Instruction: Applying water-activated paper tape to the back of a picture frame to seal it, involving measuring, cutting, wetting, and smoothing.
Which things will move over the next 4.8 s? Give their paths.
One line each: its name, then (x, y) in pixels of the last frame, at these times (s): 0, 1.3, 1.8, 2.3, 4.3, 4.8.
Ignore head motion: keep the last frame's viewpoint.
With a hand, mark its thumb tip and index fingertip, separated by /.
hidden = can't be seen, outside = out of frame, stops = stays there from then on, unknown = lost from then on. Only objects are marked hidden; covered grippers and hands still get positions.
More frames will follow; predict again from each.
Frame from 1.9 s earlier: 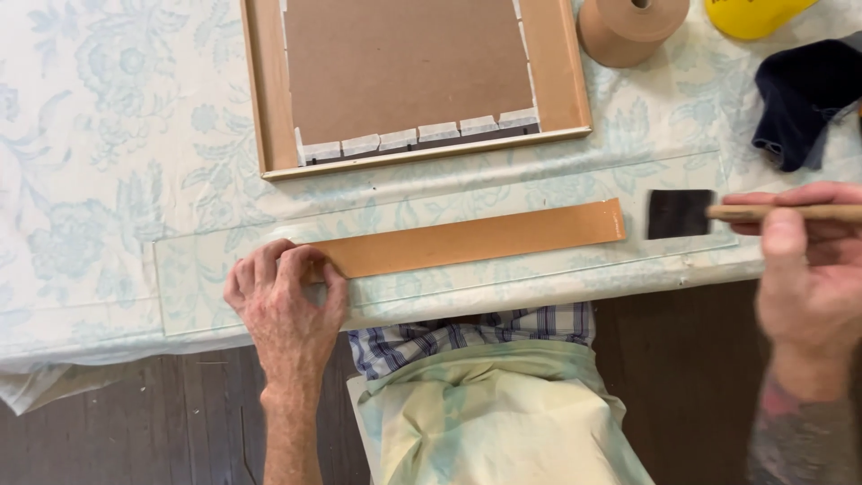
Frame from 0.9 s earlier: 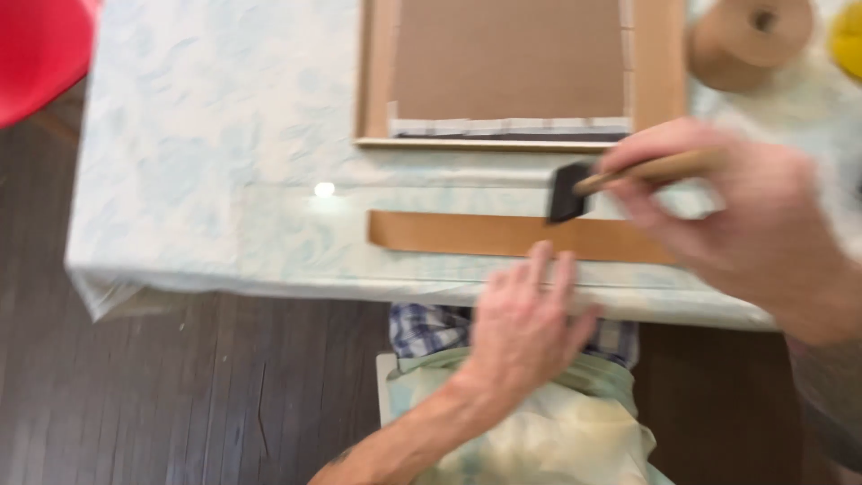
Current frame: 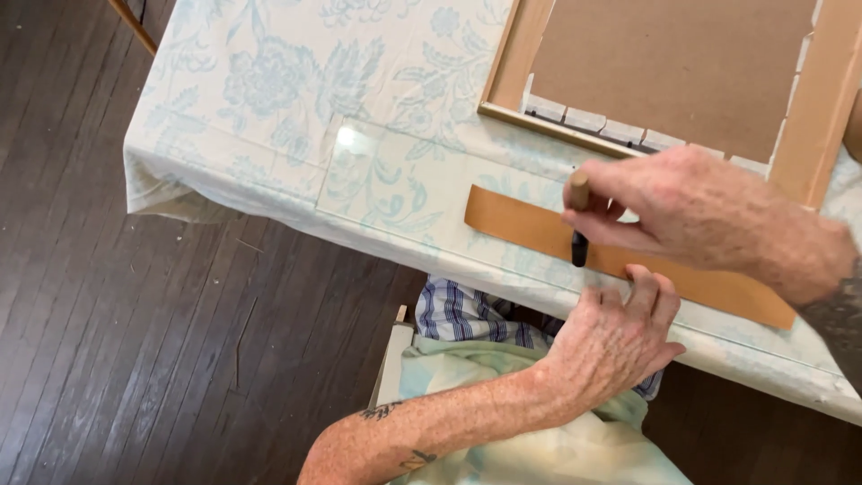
brown paper tape strip: (626, 260) (654, 256) (698, 248) (711, 236) (763, 230) (755, 216)
left hand: (682, 350)/(648, 282) (666, 302)/(679, 275) (690, 274)/(704, 268) (706, 250)/(726, 254) (577, 235)/(555, 184) (525, 244)/(520, 196)

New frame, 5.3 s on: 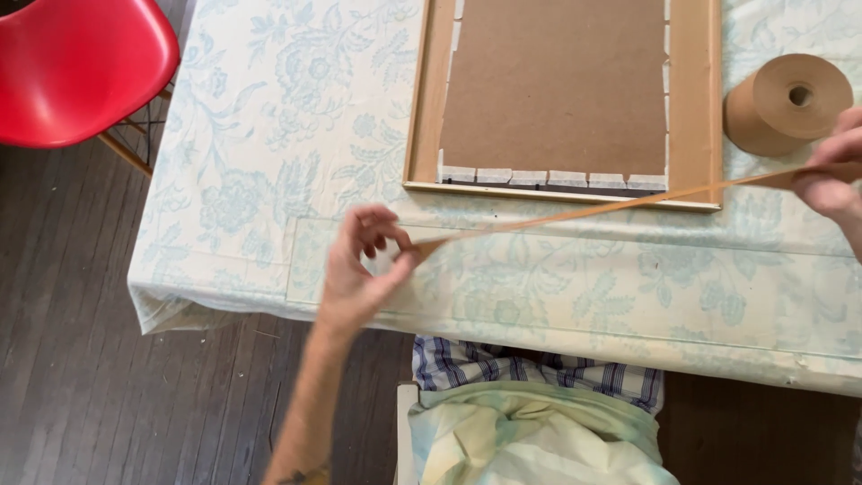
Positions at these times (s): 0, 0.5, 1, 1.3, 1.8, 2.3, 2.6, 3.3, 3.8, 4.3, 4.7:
brown paper tape strip: (626, 205) (561, 177) (557, 183) (557, 185) (558, 185) (557, 185) (557, 184) (561, 184) stops
left hand: (414, 256)/(399, 222) (417, 157)/(412, 126) (415, 161)/(414, 132) (412, 164)/(413, 133) (413, 163)/(413, 134) (412, 163)/(413, 134) (412, 165)/(414, 134) (413, 164)/(413, 136) (415, 165)/(412, 134) (413, 162)/(408, 137) (410, 174)/(408, 140)

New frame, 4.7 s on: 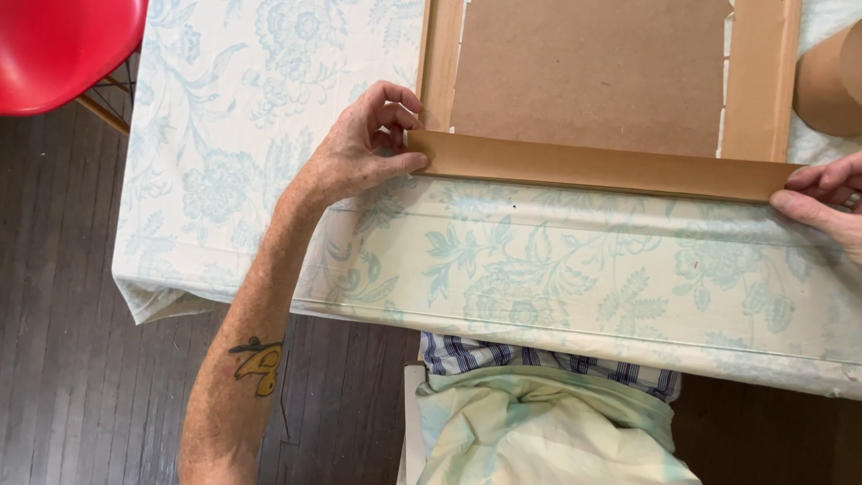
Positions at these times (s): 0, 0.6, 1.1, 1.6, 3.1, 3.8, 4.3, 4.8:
brown paper tape strip: (602, 167) (599, 166) (598, 165) (583, 170) (597, 167) (601, 166) (609, 164) (592, 164)
left hand: (421, 160)/(418, 119) (420, 158)/(429, 140) (491, 175)/(506, 172) (501, 175)/(507, 178) (416, 136)/(396, 154) (424, 185)/(411, 131) (469, 195)/(419, 121) (470, 204)/(419, 121)
right hand: (780, 199)/(820, 186) (781, 197)/(831, 190) (563, 226)/(555, 197) (667, 233)/(674, 204) (795, 185)/(827, 154) (803, 194)/(836, 158) (815, 198)/(841, 160) (738, 221)/outside

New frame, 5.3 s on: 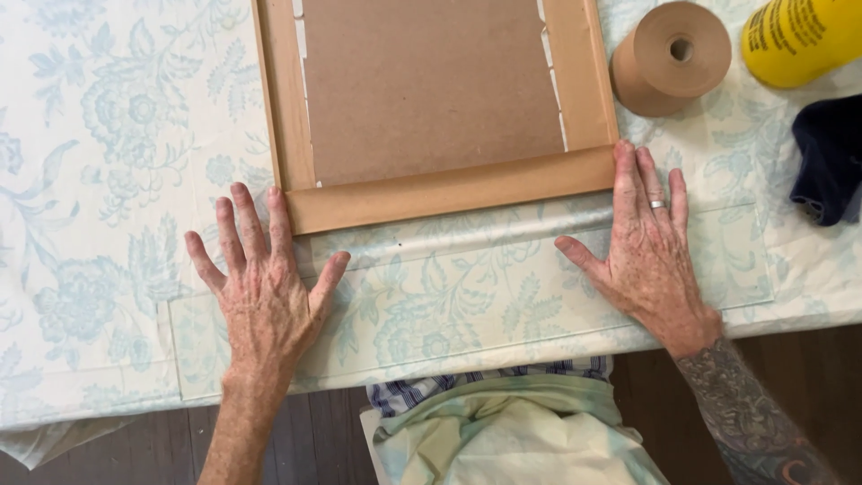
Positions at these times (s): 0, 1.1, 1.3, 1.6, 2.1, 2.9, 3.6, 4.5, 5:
roll of brown paper tape: (669, 59) (669, 59) (669, 59) (669, 59) (689, 10) stops
left hand: (346, 255)/(272, 189) (316, 275)/(275, 217) (318, 274)/(274, 214) (267, 193)/(205, 139) (278, 135)/(210, 93) (216, 110)/(172, 68) (263, 126)/(203, 84) (230, 205)/(187, 156) (297, 274)/(276, 221)
right hand: (555, 244)/(623, 150) (485, 271)/(497, 201) (611, 242)/(647, 178) (645, 120)/outside (621, 64)/(651, 13) (677, 44)/(653, 43) (628, 68)/(626, 46) (612, 123)/(601, 91) (295, 304)/(259, 235)

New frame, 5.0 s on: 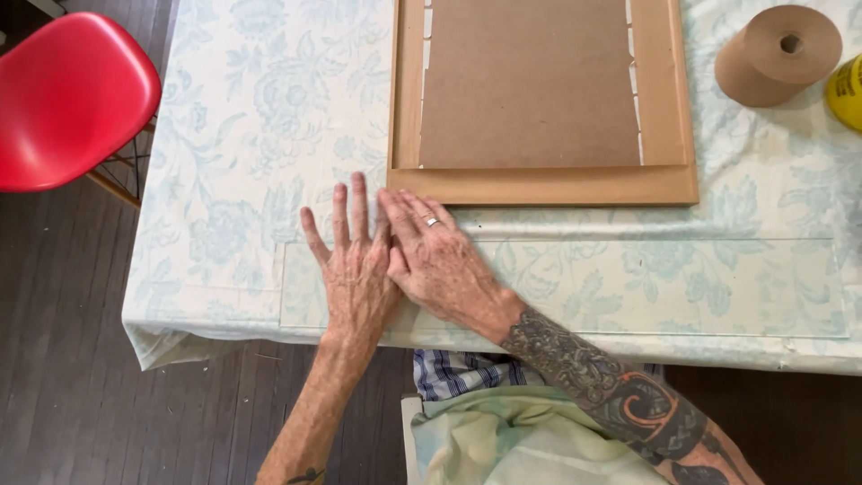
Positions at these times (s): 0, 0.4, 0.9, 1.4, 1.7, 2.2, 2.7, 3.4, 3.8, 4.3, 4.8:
yellow and black utility knife: outside outside outside outside outside outside (771, 230) (359, 204) (350, 200) (352, 201) (358, 212)
left hand: (395, 236)/(388, 190) (398, 239)/(390, 193) (407, 244)/(413, 203) (789, 335)/(785, 234) outside (501, 298)/(479, 318) (410, 212)/(405, 186) (415, 207)/(406, 178) (414, 204)/(408, 178) stops
right hand: (394, 256)/(380, 192) (510, 262)/(513, 198) (803, 255)/(824, 202) (681, 356)/(725, 290) (858, 476)/(804, 341) outside unknown

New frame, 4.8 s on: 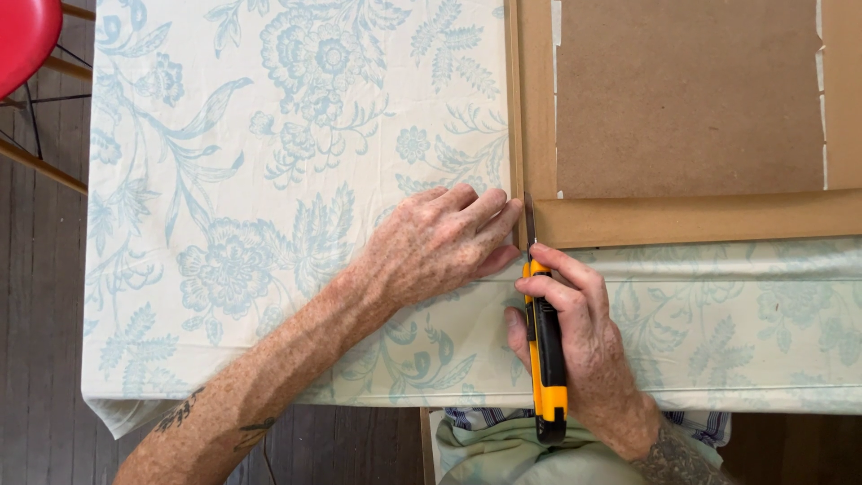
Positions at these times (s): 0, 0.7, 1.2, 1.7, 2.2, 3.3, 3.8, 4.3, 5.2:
yellow and black utility knife: (541, 323) (550, 356) (624, 385) outside outside outside outside outside outside
left hand: (513, 237)/(513, 203) (518, 237)/(516, 202) (526, 257)/(517, 201) (755, 252)/(762, 205) (847, 215)/outside outside outside outside (821, 208)/outside
right hand: (512, 315)/(525, 281) (515, 343)/(533, 310) (558, 375)/(579, 339) outside outside outside outside outside outside

